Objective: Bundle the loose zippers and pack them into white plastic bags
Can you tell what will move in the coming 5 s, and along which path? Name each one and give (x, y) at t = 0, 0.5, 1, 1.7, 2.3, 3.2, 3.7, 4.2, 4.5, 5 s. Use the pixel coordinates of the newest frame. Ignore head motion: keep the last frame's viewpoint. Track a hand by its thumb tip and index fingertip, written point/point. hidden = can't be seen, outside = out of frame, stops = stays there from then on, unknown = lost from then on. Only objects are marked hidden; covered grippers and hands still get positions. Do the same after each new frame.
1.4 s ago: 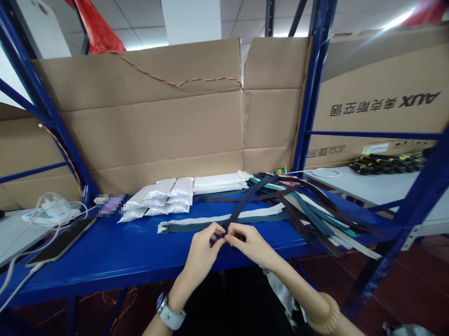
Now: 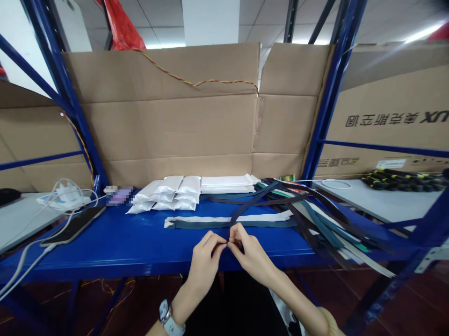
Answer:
navy zipper: (247, 204) (249, 218) (213, 211) (172, 235) (169, 239) (165, 239) (198, 225) (231, 214) (229, 229) (229, 230)
left hand: (223, 243)/(228, 246) (185, 220)/(185, 223) (136, 215)/(134, 215) (221, 241)/(220, 246) (229, 253)/(230, 257) (222, 248)/(223, 250) (187, 225)/(188, 228) (153, 221)/(153, 225) (159, 224)/(159, 229) (207, 206)/(212, 209)
right hand: (231, 242)/(231, 241) (259, 220)/(256, 219) (288, 210)/(282, 206) (236, 238)/(241, 246) (231, 249)/(236, 254) (230, 244)/(234, 257) (267, 216)/(269, 227) unknown

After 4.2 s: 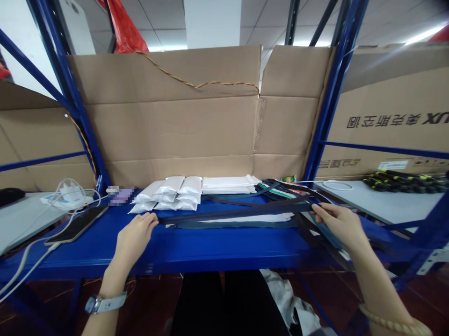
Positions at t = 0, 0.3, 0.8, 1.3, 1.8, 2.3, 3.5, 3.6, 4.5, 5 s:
navy zipper: (233, 214) (231, 229) stops
dark brown zipper: (240, 204) (240, 204) (240, 204) (240, 204) (259, 202) (292, 201) (254, 209) (254, 210) (219, 208) (207, 223)
left hand: (156, 221)/(156, 225) (162, 223)/(162, 229) (209, 206)/(213, 209) (213, 206)/(214, 207) (211, 204)/(214, 203) (214, 219)/(236, 199) (222, 247)/(227, 246) (223, 250)/(229, 248) (154, 210)/(151, 215) (144, 207)/(137, 201)

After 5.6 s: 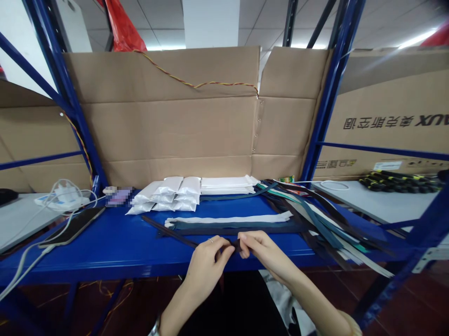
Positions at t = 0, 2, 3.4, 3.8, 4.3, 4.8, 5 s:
dark brown zipper: (186, 240) (234, 216) (222, 232) stops
teal zipper: (227, 198) (227, 198) (238, 196) (246, 211) (241, 217) (243, 216) (245, 217)
left hand: (233, 247)/(235, 255) (168, 224)/(164, 228) (214, 199)/(218, 194) (233, 228)/(225, 229) (227, 251)/(228, 257) (229, 254)/(230, 264) (230, 253)/(232, 261)
right hand: (240, 233)/(248, 257) (300, 203)/(301, 215) (275, 217)/(273, 204) (240, 240)/(237, 240) (230, 253)/(235, 264) (236, 253)/(242, 262) (239, 253)/(243, 263)

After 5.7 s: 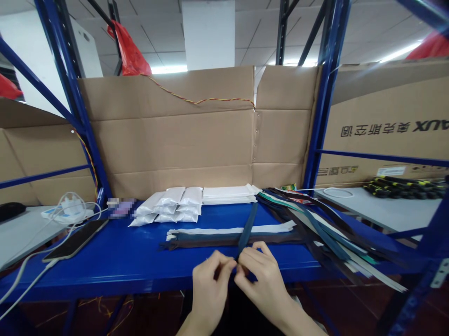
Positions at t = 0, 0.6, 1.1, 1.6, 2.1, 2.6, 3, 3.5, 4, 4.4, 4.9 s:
teal zipper: (248, 228) (250, 234) (202, 229) (212, 253) (176, 257) (173, 260) (180, 252) (236, 235) (233, 234) (228, 239) hidden
left hand: (231, 259)/(230, 272) (219, 248)/(215, 265) (126, 222)/(120, 237) (164, 225)/(158, 220) (234, 269)/(230, 280) (230, 269)/(229, 276) (227, 268)/(225, 275) (189, 242)/(185, 246) (168, 236)/(164, 241) (180, 233)/(177, 234) (217, 240)/(223, 223)
right hand: (242, 263)/(248, 277) (247, 260)/(255, 273) (284, 229)/(290, 240) (267, 239)/(276, 249) (235, 259)/(248, 282) (232, 260)/(253, 272) (235, 255)/(256, 268) (291, 218)/(307, 233) (295, 218)/(310, 232) (269, 231)/(269, 222) (237, 241)/(231, 230)

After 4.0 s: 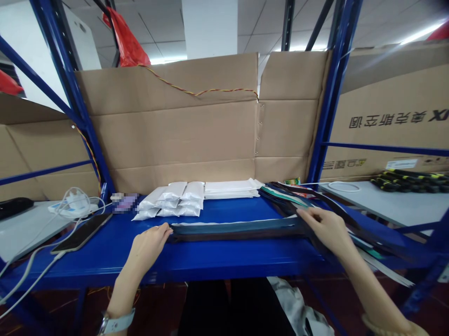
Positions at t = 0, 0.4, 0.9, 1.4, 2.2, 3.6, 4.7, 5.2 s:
bundle of white and dark zippers: (230, 231) (229, 230) (228, 228) (229, 226) (227, 203) (238, 190) (260, 239) (249, 258)
white plastic bag: hidden hidden (231, 185) (231, 185) (231, 185) (222, 184) (183, 231) (182, 229)
left hand: (171, 230)/(166, 235) (182, 227)/(180, 228) (219, 233)/(225, 217) (223, 232)/(228, 223) (227, 206)/(235, 197) (213, 219)/(217, 209) (195, 234)/(196, 215) (186, 236)/(191, 221)
right hand: (299, 212)/(315, 226) (272, 225)/(272, 216) (239, 234)/(233, 224) (233, 228)/(234, 226) (227, 216)/(219, 198) (236, 188)/(239, 188) (257, 254)/(251, 230) (246, 276)/(237, 227)

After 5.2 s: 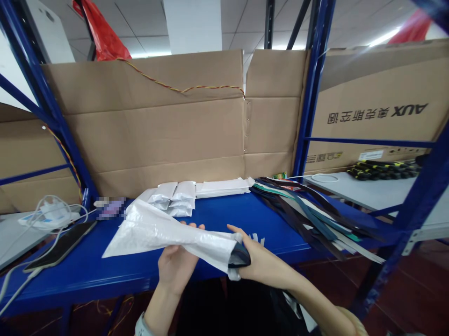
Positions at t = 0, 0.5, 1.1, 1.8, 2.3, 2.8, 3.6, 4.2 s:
bundle of white and dark zippers: (242, 256) (237, 267) (231, 282) (226, 264) (235, 261) (227, 251) (235, 256) (236, 261)
white plastic bag: (172, 233) (182, 223) (173, 222) (173, 225) (186, 236) (181, 238) (195, 241) (194, 243)
left hand: (177, 240)/(181, 223) (208, 264)/(214, 228) (203, 237)/(203, 232) (202, 237)/(201, 227) (193, 230)/(194, 221) (181, 231)/(183, 225) (197, 232)/(200, 226) (218, 242)/(219, 235)

